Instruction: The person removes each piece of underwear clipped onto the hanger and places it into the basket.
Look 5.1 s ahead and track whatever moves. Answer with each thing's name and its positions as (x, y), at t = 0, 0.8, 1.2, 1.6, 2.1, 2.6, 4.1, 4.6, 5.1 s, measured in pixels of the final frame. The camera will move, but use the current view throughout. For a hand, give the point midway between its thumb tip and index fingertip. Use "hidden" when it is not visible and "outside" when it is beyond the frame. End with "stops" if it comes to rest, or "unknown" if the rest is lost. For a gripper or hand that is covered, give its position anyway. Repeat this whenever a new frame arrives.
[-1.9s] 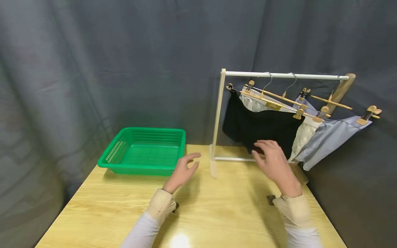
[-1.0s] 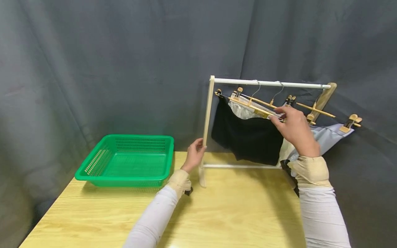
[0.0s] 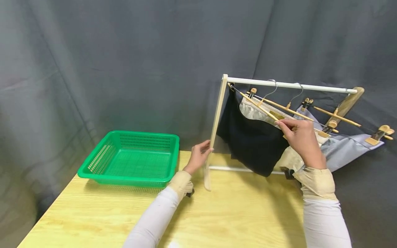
black underwear: (252, 141) (254, 143) (256, 164) (253, 184) (250, 194) (234, 197) (215, 196) (212, 196) (211, 193)
wooden clip hanger: (259, 107) (265, 109) (262, 132) (255, 154) (245, 168) (230, 169) (214, 162) stops
left hand: (214, 145) (214, 145) (214, 143) (209, 143) (207, 149) (191, 154) (178, 155) stops
right hand: (282, 122) (289, 125) (287, 149) (282, 172) (275, 183) (261, 182) (246, 165) (246, 173) (248, 169)

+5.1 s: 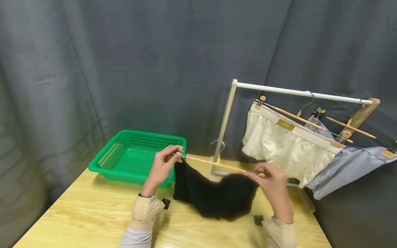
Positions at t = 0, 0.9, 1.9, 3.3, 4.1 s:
left hand: (183, 152) (186, 151) (187, 152) (187, 159) (187, 161)
right hand: (253, 175) (235, 179) (230, 170) stops

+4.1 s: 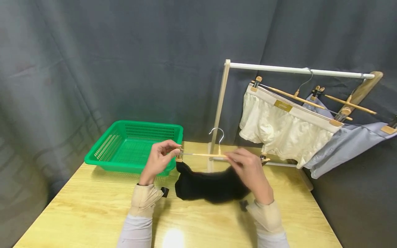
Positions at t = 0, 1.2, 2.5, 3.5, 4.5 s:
black underwear: (211, 186) (218, 187) (215, 188) (219, 185) (224, 191)
wooden clip hanger: (220, 156) (219, 155) (211, 159) (199, 151) (200, 151)
left hand: (182, 150) (182, 148) (205, 161) (192, 153) (193, 153)
right hand: (228, 158) (227, 159) (218, 162) (243, 147) (242, 154)

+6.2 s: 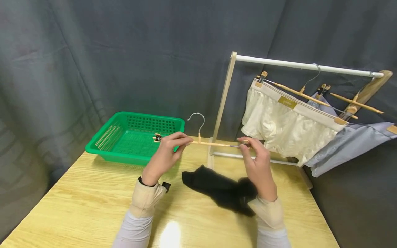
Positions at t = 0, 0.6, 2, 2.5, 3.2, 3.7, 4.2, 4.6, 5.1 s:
black underwear: (220, 189) (220, 189) (220, 189) (220, 189) (235, 188) (227, 192) (214, 194) (210, 197) (198, 200)
wooden clip hanger: (200, 143) (206, 146) (222, 150) (236, 149) (236, 149) (234, 148) (231, 151) (229, 154) (238, 151)
left hand: (193, 145) (200, 148) (218, 162) (236, 185) (232, 189) (224, 192) (212, 197) (205, 195) (197, 189)
right hand: (243, 143) (233, 148) (228, 154) (243, 153) (242, 152) (240, 152) (237, 155) (235, 157) (243, 155)

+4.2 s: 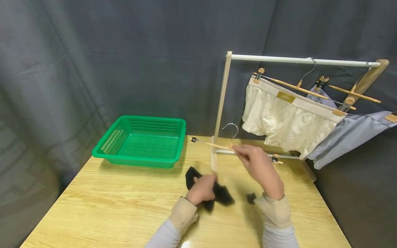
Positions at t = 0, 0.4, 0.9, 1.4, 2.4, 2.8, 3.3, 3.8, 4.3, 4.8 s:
black underwear: (213, 191) (209, 193) (198, 196) (198, 197) (194, 192) (193, 185) (192, 171) (185, 156) (177, 148) (173, 140)
wooden clip hanger: (231, 149) (230, 151) (238, 148) (245, 148) (254, 142) (254, 138) (256, 136) (261, 135) (266, 129) (266, 119)
left hand: (215, 194) (209, 192) (201, 187) (201, 186) (201, 176) (201, 170) (200, 160) (195, 150) (189, 143) (183, 137)
right hand: (237, 152) (235, 154) (243, 152) (252, 150) (262, 145) (263, 141) (264, 138) (269, 138) (274, 132) (276, 122)

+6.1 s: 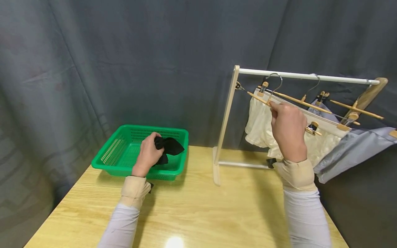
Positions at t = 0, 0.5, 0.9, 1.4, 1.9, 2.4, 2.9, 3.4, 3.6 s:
black underwear: (167, 147) (165, 151) (165, 152) (166, 154) (169, 160) stops
wooden clip hanger: (269, 103) (268, 96) (266, 95) (265, 93) (262, 98) stops
left hand: (163, 143) (160, 145) (158, 145) (161, 148) (167, 158) (170, 160) (170, 160) (170, 159) (173, 157)
right hand: (275, 105) (275, 100) (273, 96) (274, 97) (269, 101) (269, 105) (269, 100) (271, 102) (271, 104)

